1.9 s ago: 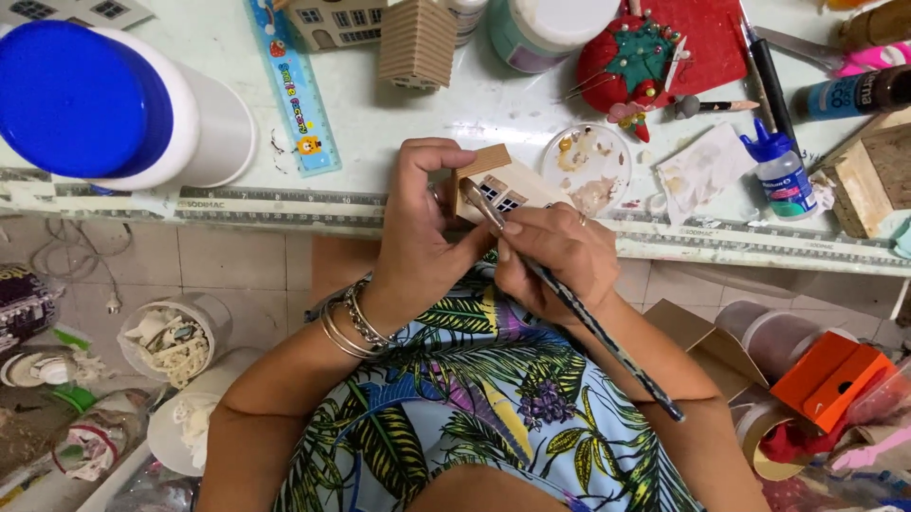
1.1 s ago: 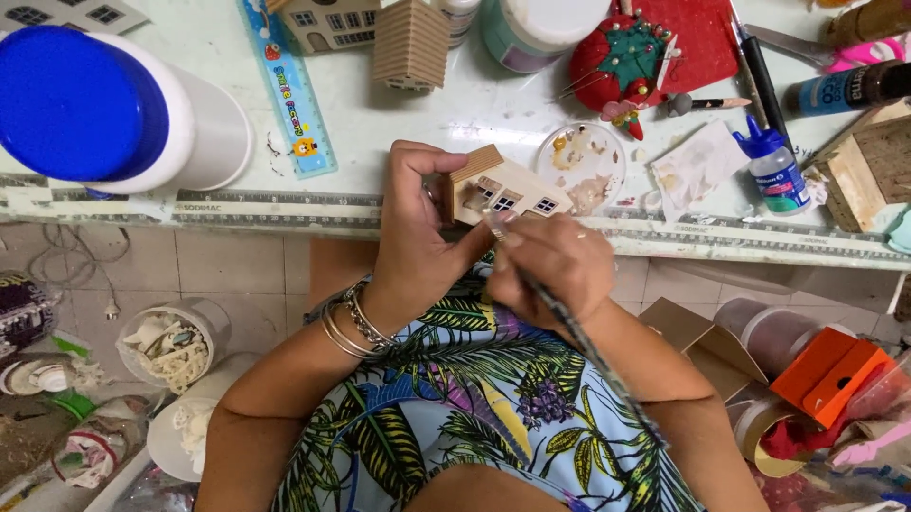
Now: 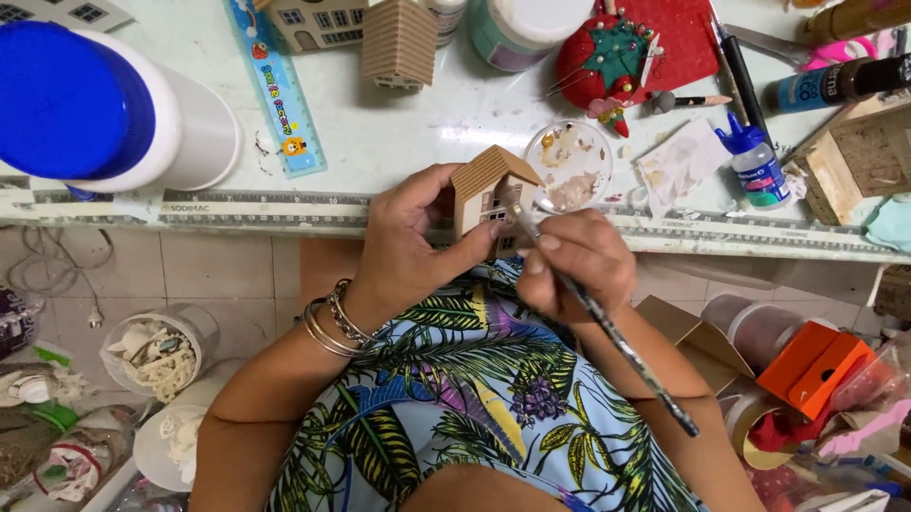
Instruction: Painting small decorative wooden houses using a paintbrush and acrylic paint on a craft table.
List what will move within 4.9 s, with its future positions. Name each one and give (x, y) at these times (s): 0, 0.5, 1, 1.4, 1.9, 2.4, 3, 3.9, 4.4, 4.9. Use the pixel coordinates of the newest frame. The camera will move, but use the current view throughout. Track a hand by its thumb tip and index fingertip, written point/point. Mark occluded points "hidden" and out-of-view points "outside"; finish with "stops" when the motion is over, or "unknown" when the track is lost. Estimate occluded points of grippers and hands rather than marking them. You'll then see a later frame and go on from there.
long dark-handled paintbrush: (601, 316) (617, 301) (627, 307) (690, 277) (669, 233) (644, 219) (642, 218) (624, 283) (604, 308) (587, 333)
left hand: (498, 227)/(486, 175) (496, 228)/(491, 194) (498, 234)/(493, 181) (493, 224)/(499, 157) (497, 222)/(501, 164) (502, 234)/(502, 170) (501, 274)/(487, 152) (488, 271)/(496, 159) (486, 270)/(494, 162) (497, 275)/(494, 161)
right hand: (531, 257)/(538, 248) (537, 258)/(538, 254) (532, 270)/(529, 261) (626, 240)/(637, 237) (623, 182)/(626, 181) (610, 171)/(610, 166) (603, 171)/(605, 165) (548, 240)/(555, 234) (524, 257)/(525, 268) (498, 281)/(500, 283)

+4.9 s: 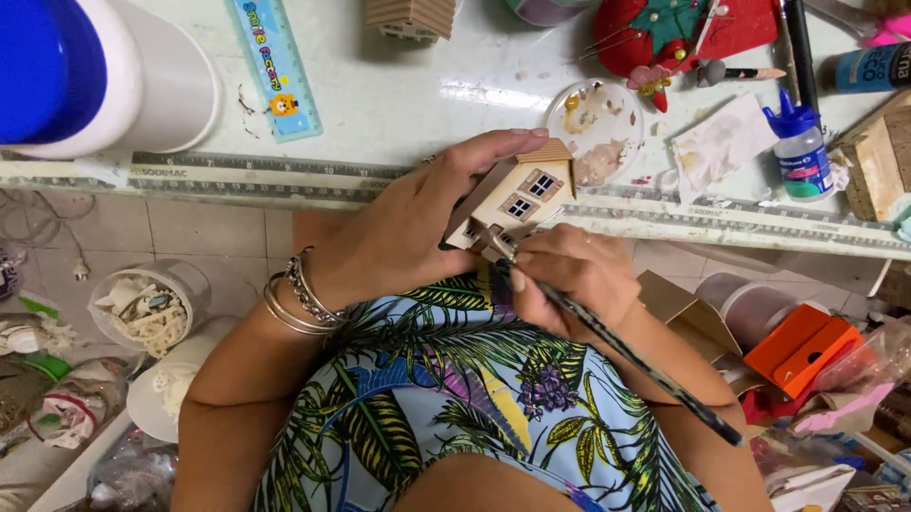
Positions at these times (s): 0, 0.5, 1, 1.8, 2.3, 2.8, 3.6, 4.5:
small cream wooden house with brown shutters: (512, 201) (511, 203) (510, 201) (516, 198) (519, 178) (521, 175) (540, 166) (539, 166)
long dark-handled paintbrush: (606, 334) (611, 332) (576, 348) (721, 291) hidden hidden (710, 208) (730, 284)
left hand: (513, 268)/(521, 141) (506, 265)/(518, 141) (501, 258)/(516, 138) (494, 257)/(528, 137) (513, 258)/(511, 99) (513, 248)/(515, 102) (539, 258)/(525, 102) (521, 232)/(542, 110)
right hand: (512, 273)/(513, 273) (536, 262)/(537, 271) (498, 282)/(499, 296) (670, 246)/(679, 233) unknown

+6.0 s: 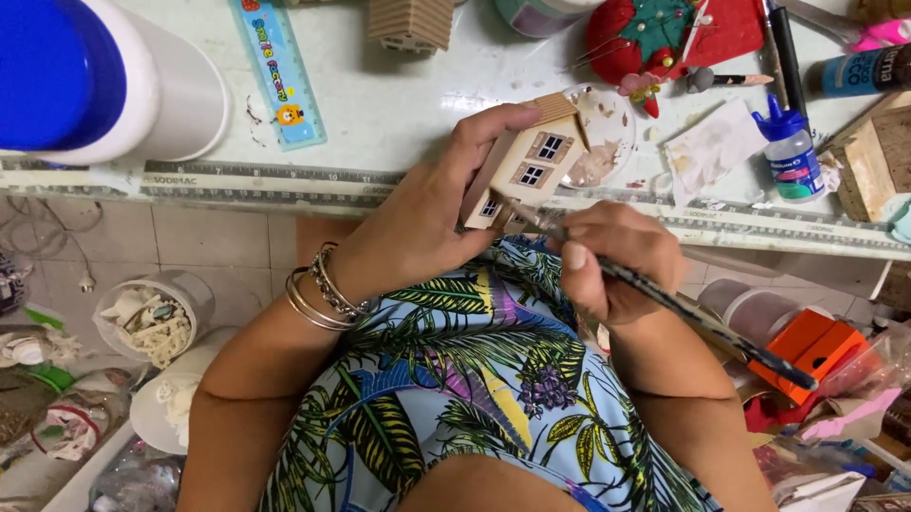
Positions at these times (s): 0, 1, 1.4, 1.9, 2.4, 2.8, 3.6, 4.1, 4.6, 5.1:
small cream wooden house with brown shutters: (524, 168) (521, 155) (516, 154) (516, 153) (518, 153) (518, 152) (514, 152) (516, 155) (514, 154) (460, 136)
long dark-handled paintbrush: (652, 290) (652, 307) (653, 326) (609, 333) (613, 339) (609, 331) (639, 336) (663, 321) (655, 330) (703, 231)
left hand: (510, 233)/(529, 115) (517, 226)/(508, 98) (523, 224)/(490, 101) (515, 222)/(491, 105) (518, 221)/(487, 112) (518, 225)/(492, 112) (518, 224)/(483, 112) (517, 216)/(486, 111) (515, 221)/(480, 107) (515, 229)/(425, 101)
right hand: (575, 249)/(575, 250) (599, 278)/(605, 272) (588, 291)/(590, 293) (547, 290)/(550, 285) (549, 294)/(550, 287) (548, 289)/(549, 284) (587, 296)/(585, 294) (596, 275)/(594, 271) (593, 280)/(591, 280) (665, 182)/(676, 183)

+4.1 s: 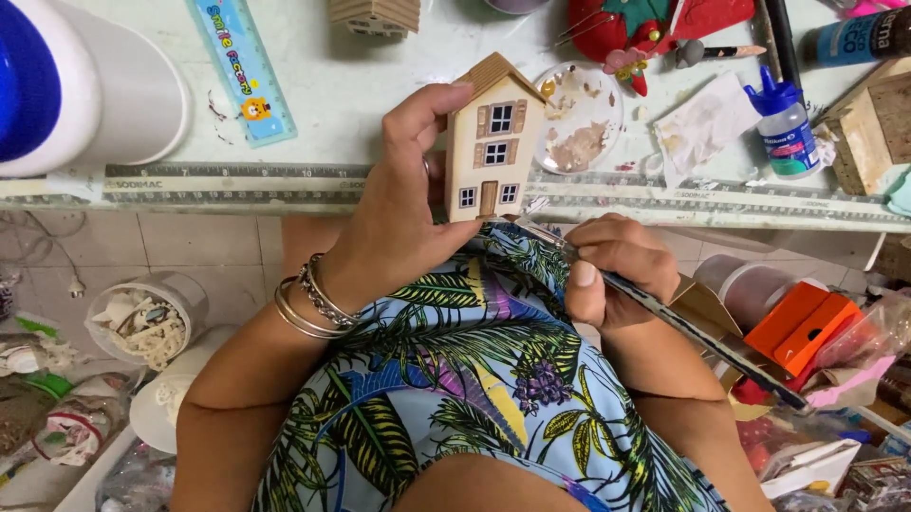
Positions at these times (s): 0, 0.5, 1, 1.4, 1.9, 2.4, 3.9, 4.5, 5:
small cream wooden house with brown shutters: (492, 142) (491, 141) (432, 125) (452, 161) (469, 171) (473, 181) (471, 162) (463, 157) (466, 139)
long dark-handled paintbrush: (652, 309) (643, 318) (690, 215) (656, 201) (672, 195) (657, 185) (580, 282) (562, 271) (539, 280)
left hand: (498, 206)/(457, 97) (497, 211)/(451, 93) (496, 220)/(390, 89) (452, 247)/(402, 88) (431, 192)/(469, 92) (432, 203)/(451, 114) (423, 196)/(433, 130) (420, 201)/(418, 124) (455, 201)/(400, 146)
right hand: (582, 264)/(580, 260) (579, 270)/(578, 270) (649, 165)/(662, 165) (617, 160)/(624, 157) (640, 150)/(647, 146) (630, 141)/(636, 135) (523, 248)/(530, 231) (509, 236)/(517, 215) (486, 244)/(505, 232)

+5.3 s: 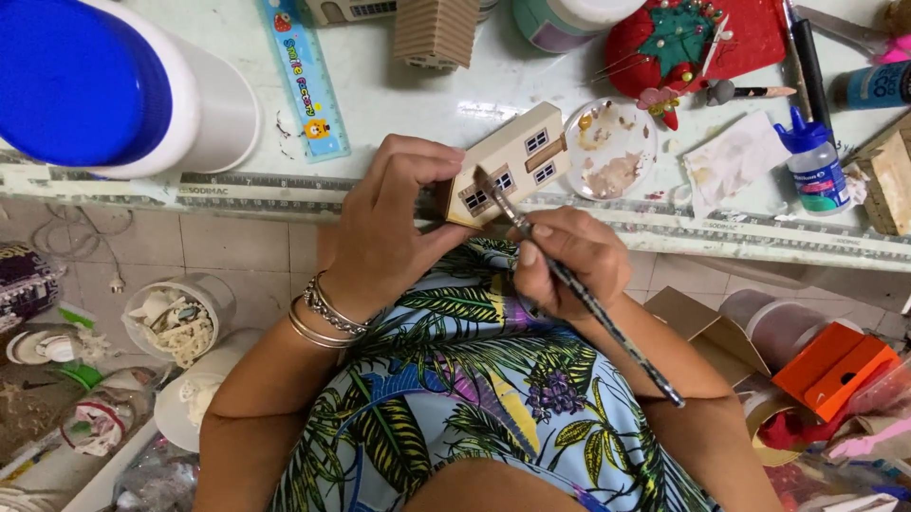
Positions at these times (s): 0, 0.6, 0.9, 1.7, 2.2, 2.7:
long dark-handled paintbrush: (576, 287) (611, 272) (579, 289) (644, 264) (643, 271) (584, 290)
right hand: (529, 244)/(547, 241) (562, 224)/(577, 220) (535, 244)/(538, 263) (593, 213)/(609, 210) (584, 217)/(590, 235) (524, 249)/(537, 283)

